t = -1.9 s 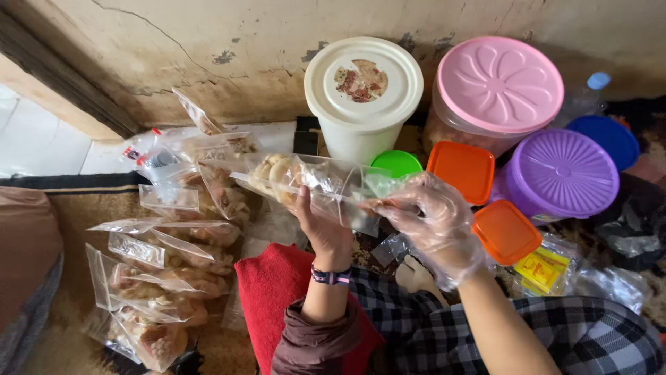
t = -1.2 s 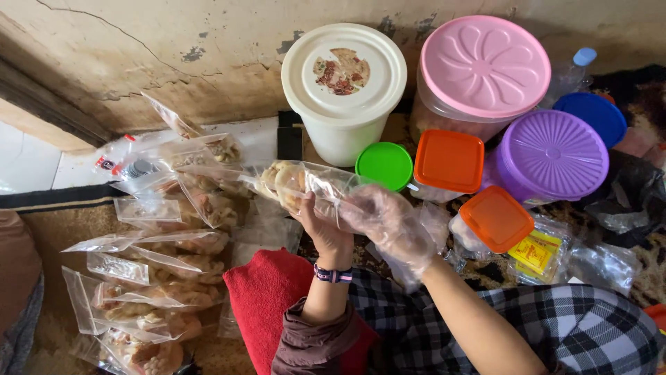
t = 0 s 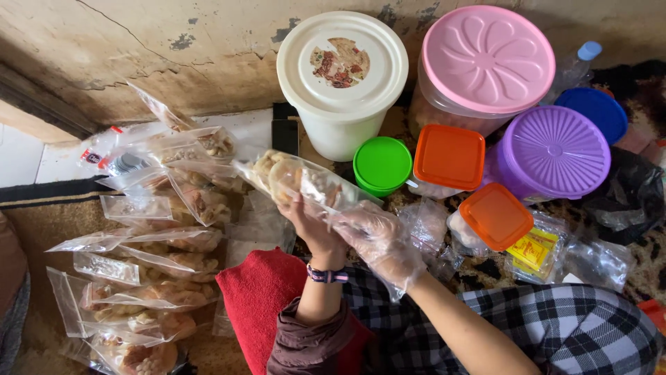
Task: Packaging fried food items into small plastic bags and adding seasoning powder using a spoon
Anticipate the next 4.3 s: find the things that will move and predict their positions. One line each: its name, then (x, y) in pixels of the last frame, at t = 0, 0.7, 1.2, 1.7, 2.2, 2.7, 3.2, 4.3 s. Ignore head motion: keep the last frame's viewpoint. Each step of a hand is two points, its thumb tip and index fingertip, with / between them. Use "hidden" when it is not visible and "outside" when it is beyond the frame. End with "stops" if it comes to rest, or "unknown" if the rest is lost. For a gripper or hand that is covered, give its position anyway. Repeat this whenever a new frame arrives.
clear zip bag of fried snacks: (310, 191) (321, 191) (320, 195) (377, 171) (440, 276) (430, 266) (431, 270) (428, 281)
left hand: (297, 190)/(280, 189) (300, 190)/(296, 182) (292, 192)/(304, 176) (292, 189)/(238, 186) (430, 286)/(447, 242) (417, 256)/(426, 237) (428, 289)/(438, 249) (432, 294)/(446, 241)
right hand: (341, 232)/(334, 207) (360, 222)/(338, 210) (353, 237)/(347, 211) (411, 186)/(400, 178) (469, 237)/(454, 227) (456, 217)/(454, 214) (458, 273)/(439, 249) (477, 276)/(460, 219)

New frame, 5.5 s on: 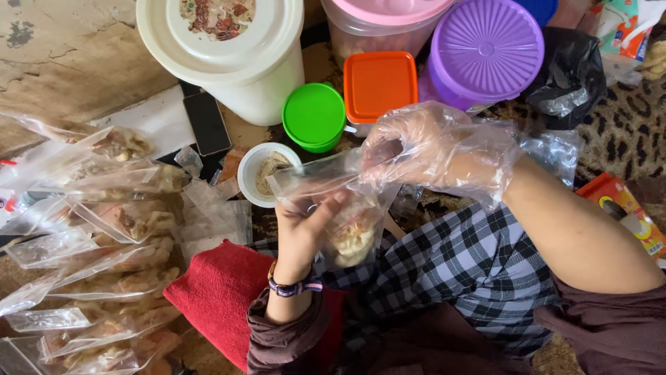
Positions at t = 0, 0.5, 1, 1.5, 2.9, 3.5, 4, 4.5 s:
clear zip bag of fried snacks: (343, 214) (329, 218) (328, 210) (329, 213) (317, 216) (313, 222) (321, 222) (327, 214)
left hand: (342, 196)/(340, 188) (317, 185)/(319, 179) (312, 186)/(316, 174) (312, 192)/(312, 185) (305, 208)/(296, 202) (305, 215)/(303, 213) (306, 214)/(305, 209) (292, 211)/(293, 208)
right hand: (367, 178)/(367, 169) (366, 174)/(363, 169) (354, 166)/(349, 171) (354, 173)/(354, 172) (354, 197)/(358, 185) (350, 194)/(353, 191) (345, 199)/(337, 182) (353, 188)/(345, 177)

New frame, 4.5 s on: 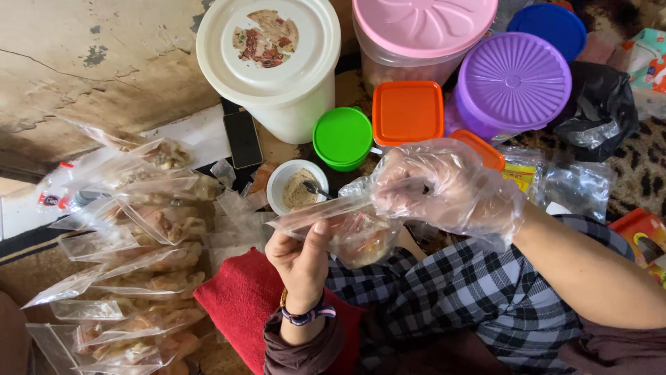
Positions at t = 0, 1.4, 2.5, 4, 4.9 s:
clear zip bag of fried snacks: (354, 227) (360, 225) (364, 226) (366, 229) (372, 226)
left hand: (320, 223)/(321, 221) (334, 219)/(329, 217) (331, 219)/(329, 214) (359, 216)/(359, 216) (350, 215)/(357, 217)
right hand: (381, 204)/(374, 193) (375, 212)/(369, 192) (369, 214)/(374, 192) (368, 209)/(384, 197) (369, 208)/(386, 211)

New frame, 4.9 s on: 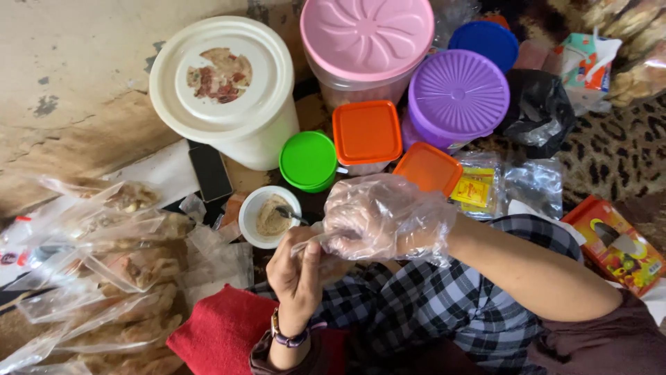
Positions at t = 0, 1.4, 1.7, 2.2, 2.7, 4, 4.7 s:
clear zip bag of fried snacks: (333, 253) (265, 278) (285, 275) (281, 270) (279, 279) (317, 273) (294, 269)
left hand: (310, 245)/(319, 245) (250, 266)/(243, 255) (268, 258)/(266, 255) (269, 257)/(265, 255) (272, 270)/(266, 266) (311, 263)/(316, 257) (274, 264)/(274, 260)
right hand: (327, 236)/(345, 236) (260, 243)/(285, 241) (254, 232)/(277, 243) (291, 239)/(291, 236) (286, 259)/(286, 251) (325, 241)/(330, 242) (342, 224)/(348, 220)

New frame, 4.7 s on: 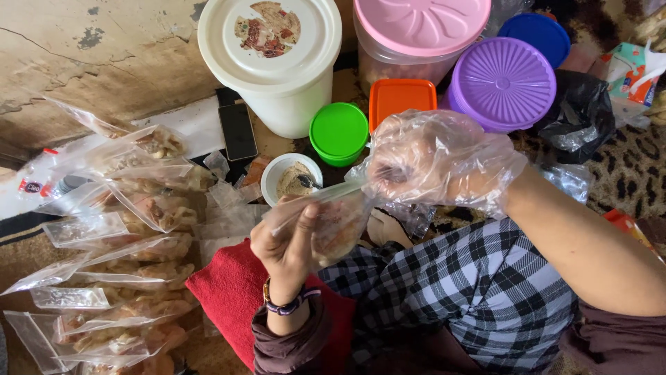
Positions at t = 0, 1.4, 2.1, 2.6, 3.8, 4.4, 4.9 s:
clear zip bag of fried snacks: (331, 219) (370, 201) (387, 174) (375, 175) (377, 130) (381, 138) (361, 144)
left hand: (313, 211)/(313, 207) (357, 204)/(359, 197) (323, 196)/(329, 188) (402, 218)/(362, 172) (374, 214)/(329, 156) (376, 220)/(299, 165) (368, 230)/(331, 166)
right hand: (383, 183)/(389, 180) (359, 166)/(394, 182) (388, 115)/(414, 141) (412, 91)/(429, 135) (438, 102)/(411, 102) (370, 92)/(361, 67) (349, 135)/(346, 105)

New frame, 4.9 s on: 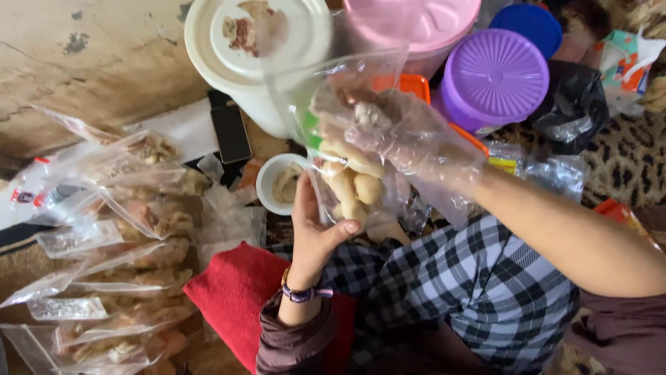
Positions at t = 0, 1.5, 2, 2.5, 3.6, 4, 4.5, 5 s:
clear zip bag of fried snacks: (349, 141) (223, 211) (244, 202) (244, 195) (281, 185) (282, 178) (289, 176) (281, 162)
small sachet of red seasoning: (364, 98) hidden hidden hidden hidden (272, 159) (285, 155) (281, 137)
left hand: (360, 227)/(321, 163) (204, 225)/(224, 169) (217, 213)/(248, 174) (257, 257)/(240, 200) (257, 196)/(244, 170) (275, 195)/(250, 189) (297, 193)/(294, 192) (317, 206)/(304, 190)
right hand: (334, 133)/(332, 102) (332, 239)/(309, 164) (324, 257)/(302, 212) (330, 173)/(329, 178) (367, 195)/(323, 170) (405, 161)/(378, 142) (410, 185)/(390, 160) (409, 196)/(395, 169)

